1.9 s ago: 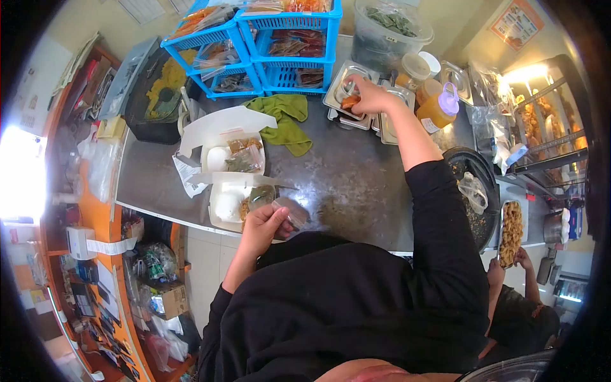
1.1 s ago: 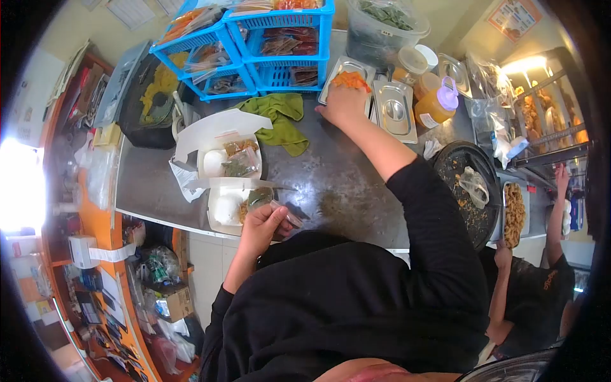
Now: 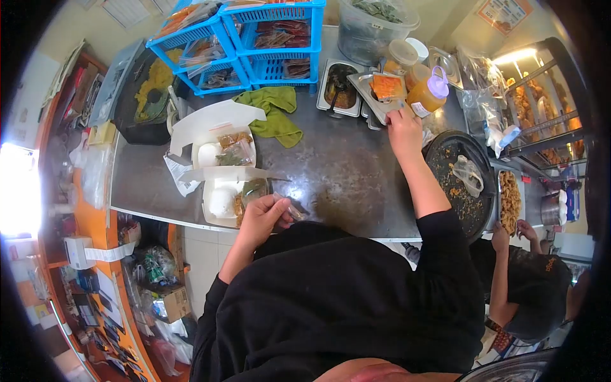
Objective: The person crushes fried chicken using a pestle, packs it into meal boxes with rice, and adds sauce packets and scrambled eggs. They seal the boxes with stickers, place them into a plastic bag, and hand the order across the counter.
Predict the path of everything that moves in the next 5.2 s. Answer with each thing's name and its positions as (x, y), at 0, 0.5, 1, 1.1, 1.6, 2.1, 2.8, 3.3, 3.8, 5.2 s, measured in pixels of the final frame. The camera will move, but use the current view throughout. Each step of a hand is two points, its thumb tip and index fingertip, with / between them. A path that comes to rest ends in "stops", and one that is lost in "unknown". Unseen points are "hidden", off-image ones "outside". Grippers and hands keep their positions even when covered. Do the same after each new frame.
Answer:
rectangular steel sauce pan: (341, 89) (341, 93) (334, 129) (330, 149) (326, 155) stops
long black spoon: (336, 95) (336, 95) (336, 95) (336, 95) (336, 95) (336, 95) (326, 151) (345, 147) (369, 148) (368, 197)
small clear zip bag of sauce: (295, 211) (295, 217) (304, 230) (311, 234) (326, 232) (306, 237) (289, 206) (299, 197) (299, 197) (316, 187)
left hand: (286, 200)/(287, 209) (284, 206)/(287, 216) (299, 219)/(300, 229) (307, 221)/(307, 230) (328, 227)/(324, 237) (312, 233)/(303, 206) (312, 214)/(296, 189) (321, 206)/(296, 180) (323, 203)/(285, 165) (339, 191)/(283, 154)
right hand: (392, 122)/(391, 121) (359, 125)/(357, 113) (346, 161)/(343, 156) (342, 186)/(341, 180) (334, 228)/(334, 224) (322, 246)/(319, 243) (332, 158)/(325, 157) (348, 143)/(343, 147) (385, 139)/(375, 144) (374, 213)/(371, 211)

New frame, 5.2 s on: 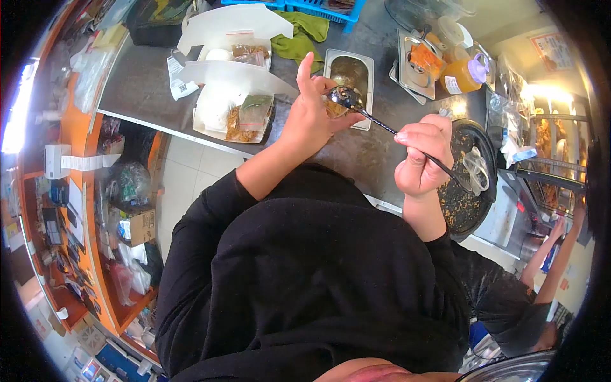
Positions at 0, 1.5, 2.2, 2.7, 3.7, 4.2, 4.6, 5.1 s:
long black spoon: (393, 133) hidden (336, 97) stops
small clear zip bag of sauce: (336, 105) (330, 351) (233, 299) (168, 336) (234, 88) (244, 92) (252, 108) (252, 108)
left hand: (359, 120)/(310, 58) (297, 320)/(82, 51) (125, 227)/(86, 174) (48, 192)/(50, 146) (162, 80)/(171, 76) (186, 84)/(188, 80) (189, 71)/(191, 57) (181, 97)/(186, 89)
right hand: (410, 139)/(405, 137) (287, 249)/(271, 150) (133, 164)/(126, 115) (104, 171)/(98, 121) (168, 84)/(192, 53) (207, 85)/(221, 64) (234, 48)/(239, 40) (247, 37)/(249, 33)

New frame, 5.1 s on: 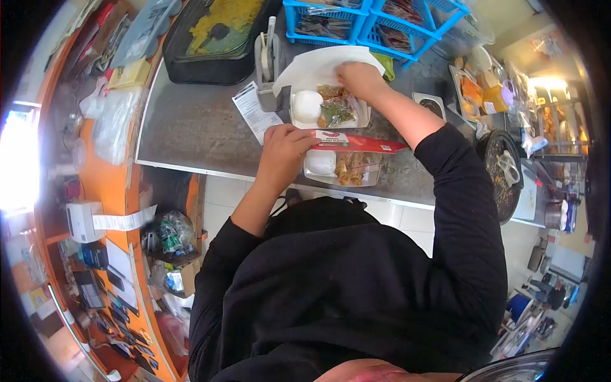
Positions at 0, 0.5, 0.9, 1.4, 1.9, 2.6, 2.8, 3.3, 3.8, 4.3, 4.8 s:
long black spoon: (432, 139) (432, 139) (432, 139) (432, 139) (432, 139) (447, 125) (448, 132) (443, 131) (454, 138) (478, 135) (496, 159)
small clear zip bag of sauce: (336, 91) (394, 104) (429, 144) (435, 173) (421, 168) (404, 153) (404, 153) (402, 153) (404, 153) (419, 146) (429, 144)
left hand: (306, 148)/(315, 139) (381, 104)/(384, 117) (439, 152)/(434, 161) (441, 179)/(433, 176) (449, 180)/(444, 152) (428, 162)/(416, 144) (427, 161)/(415, 144) (426, 161)/(415, 146) (428, 161)/(416, 145) (445, 156)/(429, 137) (449, 159)/(434, 136)
right hand: (344, 81)/(343, 76) (413, 102)/(407, 90) (452, 165)/(453, 156) (462, 171)/(466, 167) (472, 152)/(468, 145) (455, 125)/(458, 123) (455, 128)/(457, 126) (453, 124)/(455, 121) (471, 131)/(474, 130) (501, 134)/(502, 132) (513, 163)/(518, 164)

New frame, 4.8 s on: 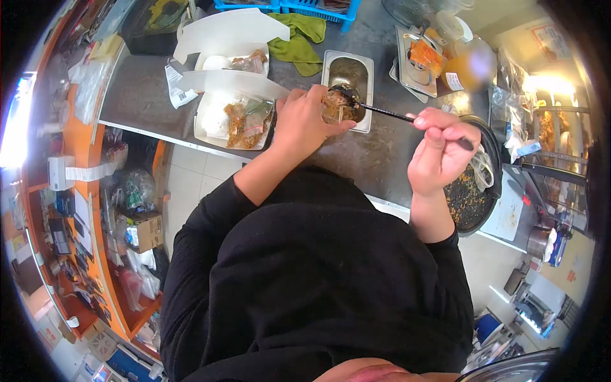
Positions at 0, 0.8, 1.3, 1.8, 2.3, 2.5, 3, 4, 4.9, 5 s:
long black spoon: (399, 117) (384, 137) (406, 104) (343, 88) hidden hidden hidden hidden hidden hidden
small clear zip bag of sauce: (333, 108) (330, 109) (327, 107) (330, 105) (340, 116) (339, 121) (302, 118) (198, 59) hidden hidden
left hand: (348, 125)/(324, 93) (344, 122)/(323, 92) (346, 121)/(321, 95) (350, 101)/(331, 95) (324, 99)/(333, 97) (325, 107)/(329, 99) (287, 107)/(289, 98) (121, 58)/(130, 52) (133, 55)/(144, 58) (135, 49)/(146, 51)
right hand: (434, 126)/(448, 130) (408, 154)/(426, 165) (430, 118)/(436, 114) (348, 132)/(356, 118) (362, 113)/(366, 103) (363, 112)/(364, 101) (299, 112)/(299, 100) (254, 41)/(269, 32) (284, 18)/(292, 16) (232, 7)/(243, 3)

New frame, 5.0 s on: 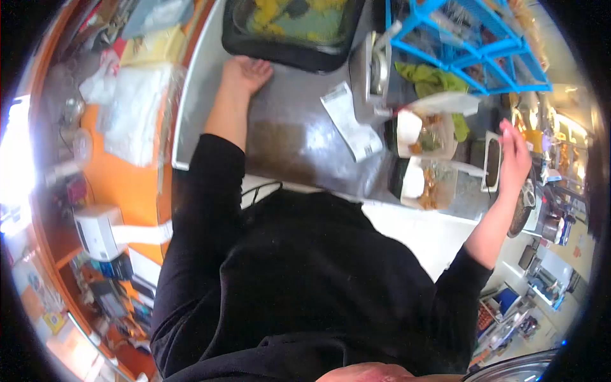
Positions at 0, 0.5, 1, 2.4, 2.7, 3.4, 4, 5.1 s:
black mesh food cover: (291, 24) outside outside outside outside outside outside outside
small black scoop: hidden outside (273, 20) (259, 44) (262, 46) (468, 129) (458, 134) (304, 17)
left hand: (247, 57)/(255, 62) (242, 40)/(241, 51) (196, 3)/(204, 38) outside outside outside outside outside
right hand: (507, 131)/(504, 122) (273, 117)/(269, 109) (265, 32)/(278, 29) (264, 48)/(279, 43) (255, 62)/(287, 52) (461, 133)/(471, 142) (458, 142)/(466, 137) (313, 34)/(315, 19)

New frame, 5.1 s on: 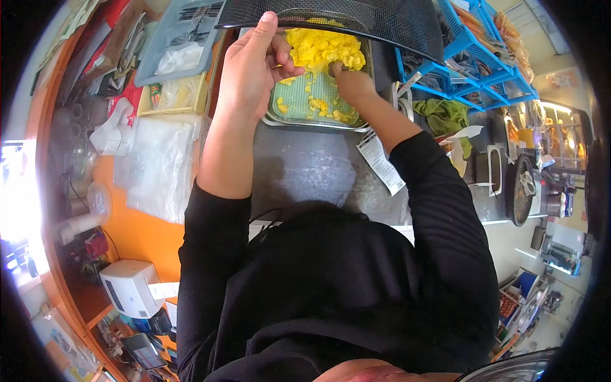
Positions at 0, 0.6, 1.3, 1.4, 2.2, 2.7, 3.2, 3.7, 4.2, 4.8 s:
black mesh food cover: (339, 17) (343, 24) (356, 28) (360, 27) (358, 46) (347, 35) (357, 31) (346, 56) (349, 65) (334, 78)
small black scoop: (335, 69) (330, 106) (478, 207) (459, 211) (386, 134) (323, 103) (352, 89) (483, 210) (468, 193) (312, 85)
left hand: (266, 16)/(281, 44) (267, 18)/(280, 48) (261, 42)/(276, 57) (264, 42)/(278, 55) (271, 56)/(286, 70) (266, 62)/(279, 77) (275, 58)/(288, 77) (260, 92)/(267, 105) (267, 102)/(276, 111) (269, 134)/(277, 146)
right hand: (343, 85)/(342, 69) (332, 118)/(347, 103) (482, 209)/(483, 218) (468, 216)/(470, 223) (421, 167)/(417, 157) (354, 104)/(343, 105) (382, 104)/(380, 96) (485, 229)/(489, 226) (474, 221)/(474, 214) (408, 190)/(437, 176)

